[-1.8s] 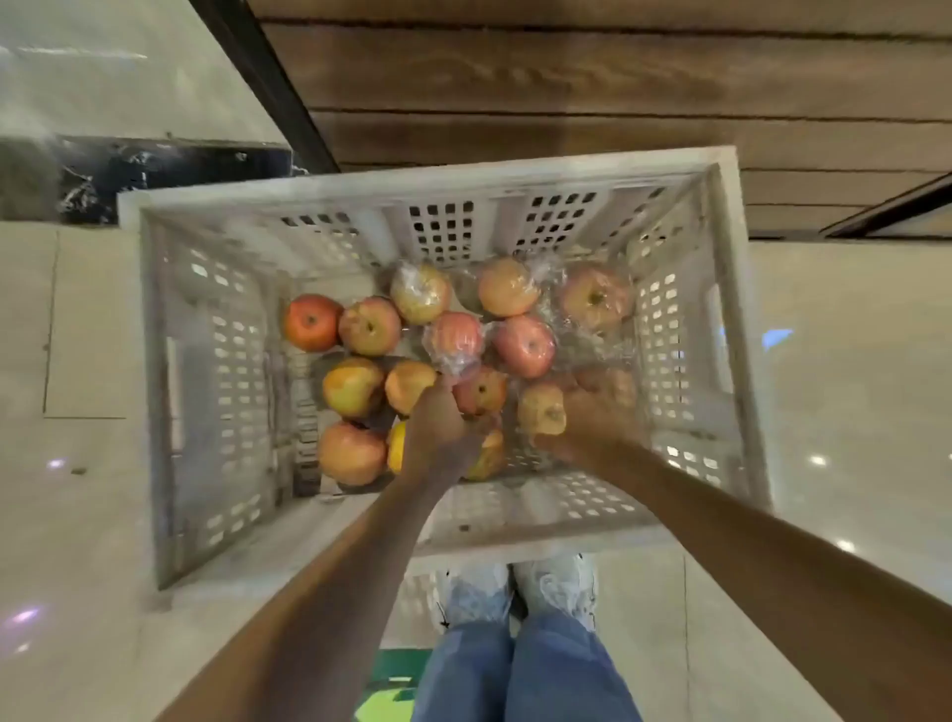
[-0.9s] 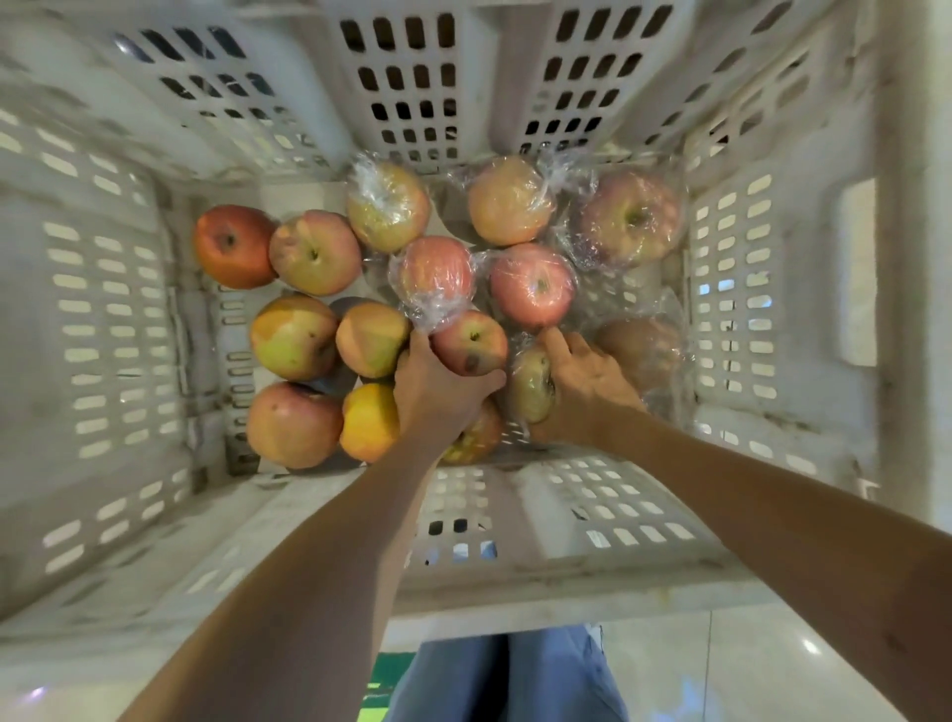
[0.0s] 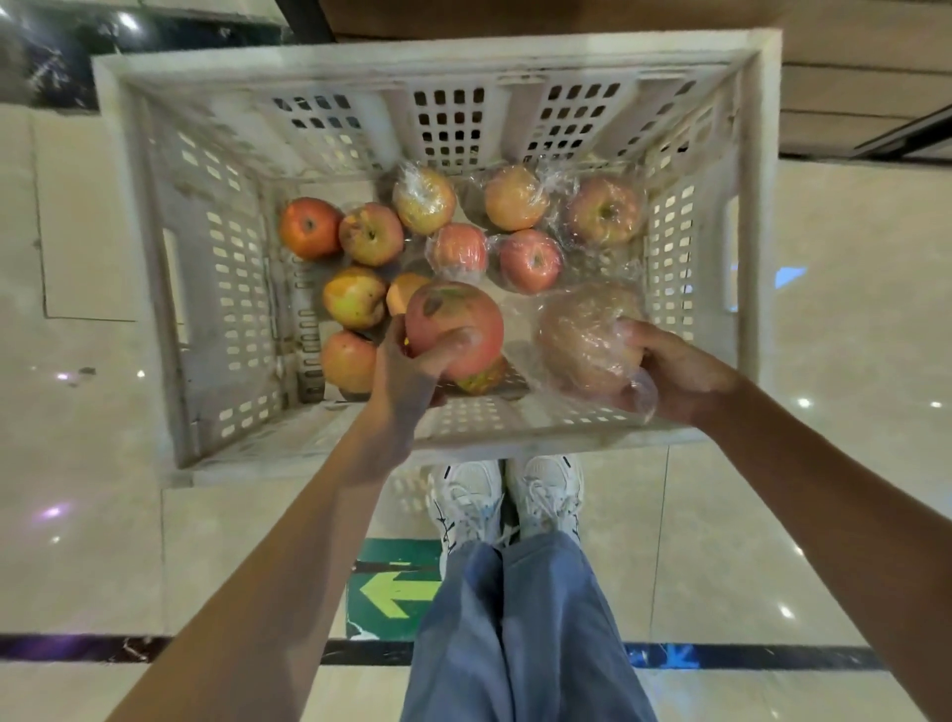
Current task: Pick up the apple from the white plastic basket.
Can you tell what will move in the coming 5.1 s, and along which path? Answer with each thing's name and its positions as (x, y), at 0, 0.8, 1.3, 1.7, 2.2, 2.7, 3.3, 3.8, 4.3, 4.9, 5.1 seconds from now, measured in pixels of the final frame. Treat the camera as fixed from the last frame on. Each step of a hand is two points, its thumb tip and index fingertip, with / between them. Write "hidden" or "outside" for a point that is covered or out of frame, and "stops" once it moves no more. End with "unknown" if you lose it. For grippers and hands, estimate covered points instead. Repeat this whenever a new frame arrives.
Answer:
red apple with dark blemishes: (454, 329) (458, 321) (449, 331) (429, 307) (422, 307) (433, 336) (434, 342) (434, 335) (443, 350) hidden hidden
plastic-wrapped yellowish apple: (589, 342) (601, 327) (577, 305) (579, 315) (554, 321) (548, 327) (521, 332) (532, 330) (549, 340) stops
left hand: (478, 330)/(438, 299) (450, 343)/(465, 308) (420, 326)/(463, 316) (410, 306)/(459, 300) (388, 281)/(465, 282) (424, 322)/(446, 310) (452, 364)/(438, 321) (456, 339)/(438, 316) (464, 353)/(435, 320) unknown
right hand: (634, 339)/(577, 323) (646, 280)/(573, 315) (554, 361)/(562, 248) (599, 258)/(520, 310) (568, 259)/(502, 319) (525, 285)/(551, 306) (507, 360)/(522, 298) (520, 360)/(539, 302) (555, 331)/(566, 299) unknown

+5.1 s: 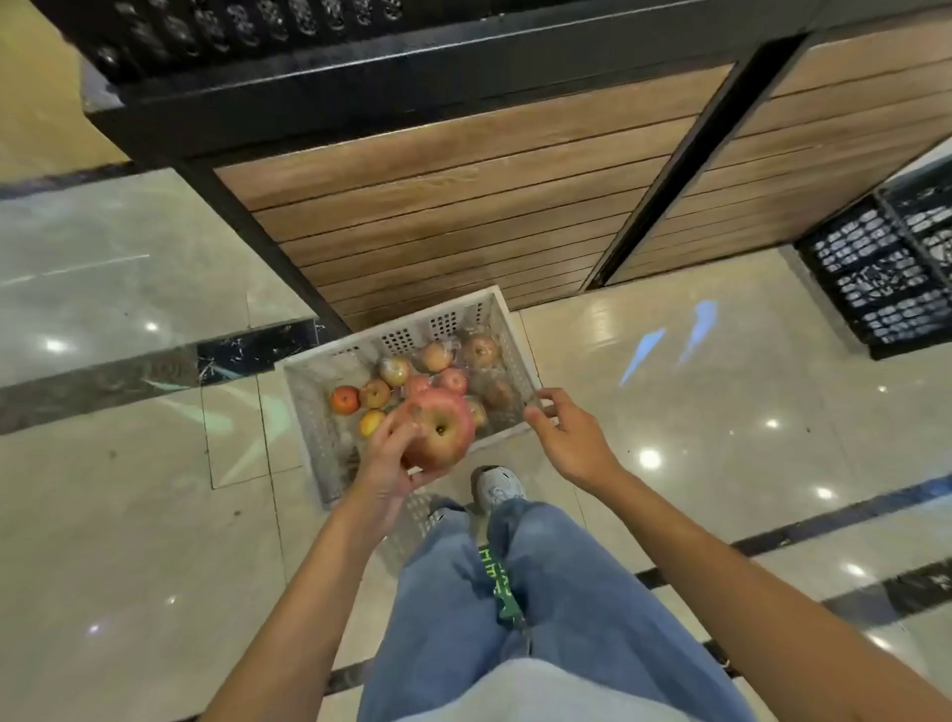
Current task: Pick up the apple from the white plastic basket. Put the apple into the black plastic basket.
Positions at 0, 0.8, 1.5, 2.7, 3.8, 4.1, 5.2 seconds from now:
red apple with dark blemishes: (434, 429) (717, 525) (926, 292) outside (852, 245) (844, 246) (887, 229)
left hand: (435, 417)/(428, 402) (719, 528)/(699, 492) (934, 296)/(885, 297) outside (849, 248)/(840, 244) (842, 248)/(833, 245) outside
right hand: (525, 406)/(530, 394) (793, 689)/(781, 673) outside outside (929, 261)/(926, 271) (928, 259)/(915, 274) outside

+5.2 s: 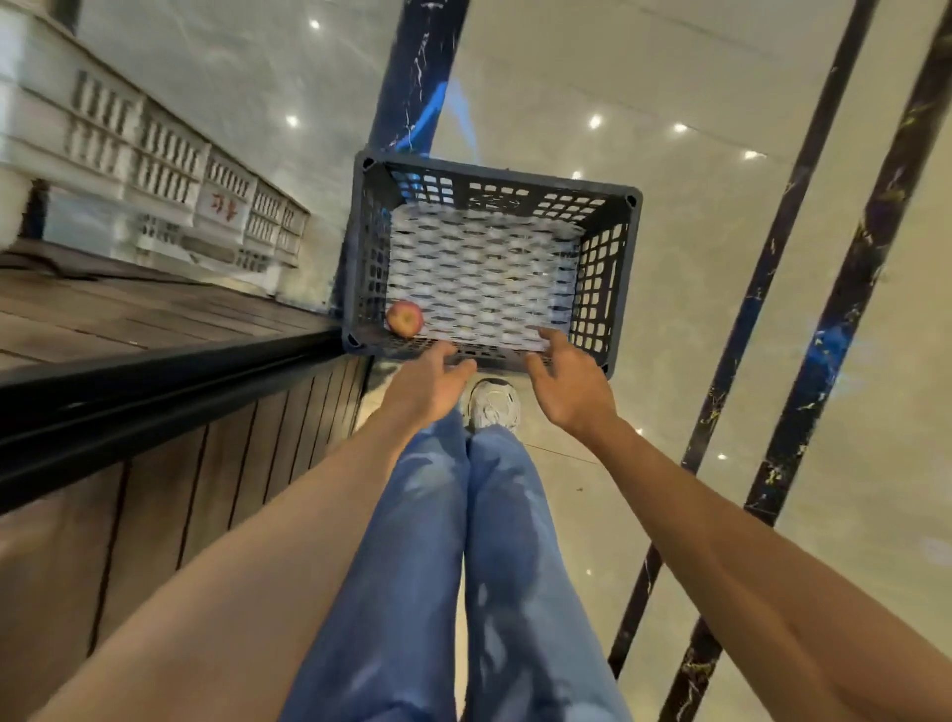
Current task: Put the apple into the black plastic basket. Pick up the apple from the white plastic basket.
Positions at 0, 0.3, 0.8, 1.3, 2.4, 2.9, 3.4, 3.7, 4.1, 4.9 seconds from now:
left hand: (474, 357)/(454, 350) (480, 390)/(464, 380) (524, 611)/(499, 568) outside outside outside outside outside outside outside
right hand: (528, 347)/(541, 325) (590, 389)/(599, 353) (686, 458)/(654, 392) outside outside outside outside outside outside outside

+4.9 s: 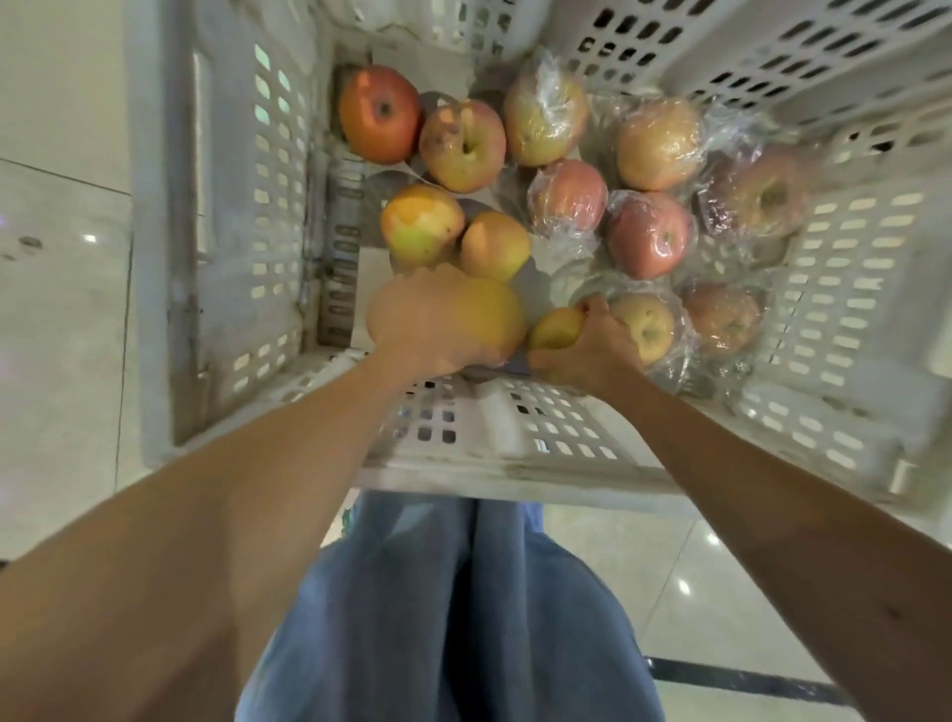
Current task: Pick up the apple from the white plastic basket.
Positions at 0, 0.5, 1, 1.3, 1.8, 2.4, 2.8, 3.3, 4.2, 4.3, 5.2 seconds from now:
yellow-orange apple with sticker: (485, 320) (467, 296) (476, 312) (476, 312) (481, 306) (472, 275) (467, 291) (430, 282) (409, 305) (400, 307) (393, 297)
yellow-green apple: (558, 336) (596, 326) (594, 316) (598, 313) (597, 308) (610, 314) (606, 313) (593, 323) (568, 344) (579, 340) (606, 316)
left hand: (510, 355)/(465, 279) (507, 359)/(439, 241) (530, 375)/(448, 270) (527, 337)/(471, 264) (542, 345)/(471, 262) (418, 235)/(523, 312) (417, 245)/(526, 318) (379, 241)/(499, 298) (363, 272)/(475, 310) (350, 276)/(467, 309) (327, 274)/(453, 305)
right hand: (520, 353)/(573, 308) (609, 287)/(586, 300) (621, 272)/(576, 291) (622, 269)/(585, 292) (626, 263)/(569, 290) (661, 274)/(581, 293) (638, 271)/(585, 296) (610, 272)/(569, 298) (548, 340)/(574, 279) (536, 374)/(581, 273) (651, 279)/(533, 307)

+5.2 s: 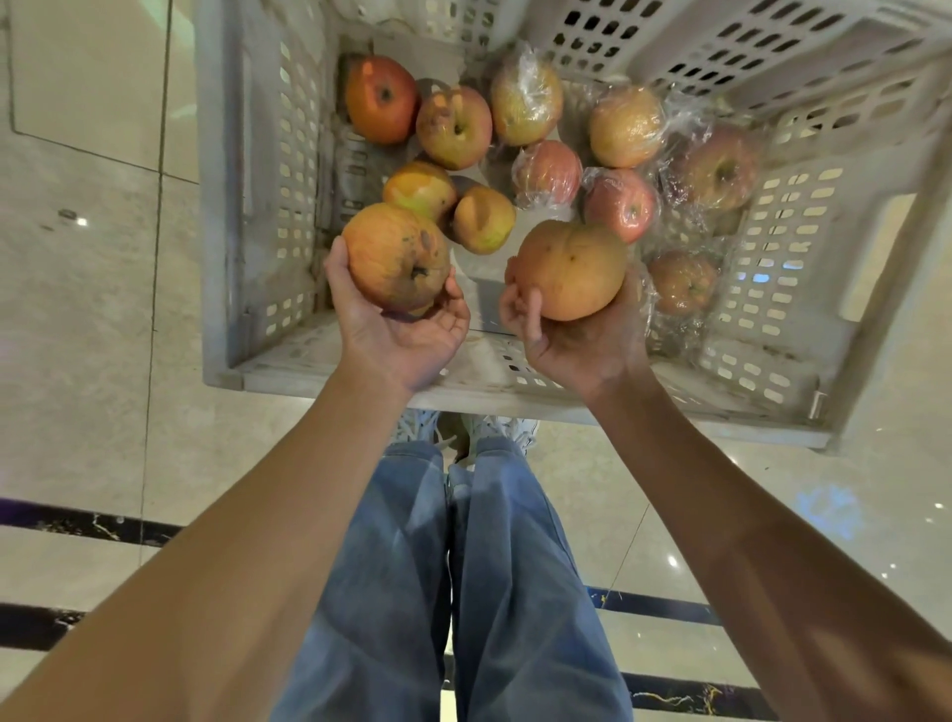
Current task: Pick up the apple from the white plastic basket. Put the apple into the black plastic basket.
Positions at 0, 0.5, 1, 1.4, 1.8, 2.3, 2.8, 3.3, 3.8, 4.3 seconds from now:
yellow-orange apple with sticker: (396, 258) (399, 261) (388, 222) hidden hidden hidden hidden hidden hidden outside
yellow-green apple: (570, 268) (603, 278) (638, 282) hidden hidden hidden hidden hidden outside outside
left hand: (347, 231)/(446, 261) (350, 224)/(451, 271) (335, 135)/(422, 235) unknown
right hand: (604, 237)/(511, 261) (606, 251)/(527, 265) (707, 205)/(580, 267) unknown

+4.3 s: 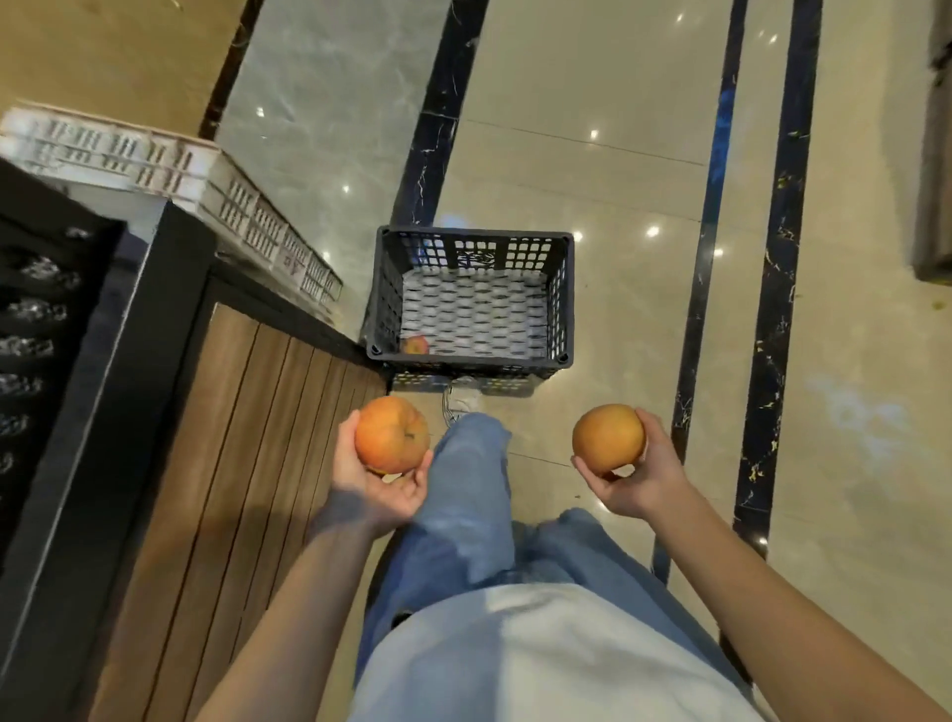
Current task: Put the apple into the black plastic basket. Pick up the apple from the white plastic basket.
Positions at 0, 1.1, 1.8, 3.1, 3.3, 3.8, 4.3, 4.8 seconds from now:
yellow-orange apple with sticker: (391, 435) (427, 309) (425, 316) (417, 315) stops
yellow-green apple: (608, 438) (462, 332) (442, 344) stops
left hand: (367, 404)/(413, 442) (442, 295)/(424, 305) (436, 331)/(421, 299) (422, 325)/(408, 310) (432, 319)/(424, 320) (442, 307)/(435, 307) (417, 331)/(411, 333) (527, 619)/(522, 607)
right hand: (627, 398)/(608, 435) (455, 332)/(468, 322) (447, 361)/(437, 331) (441, 350)/(447, 325) (455, 334)/(462, 325) (509, 308)/(518, 309) (543, 292)/(544, 289) (550, 400)/(542, 391)

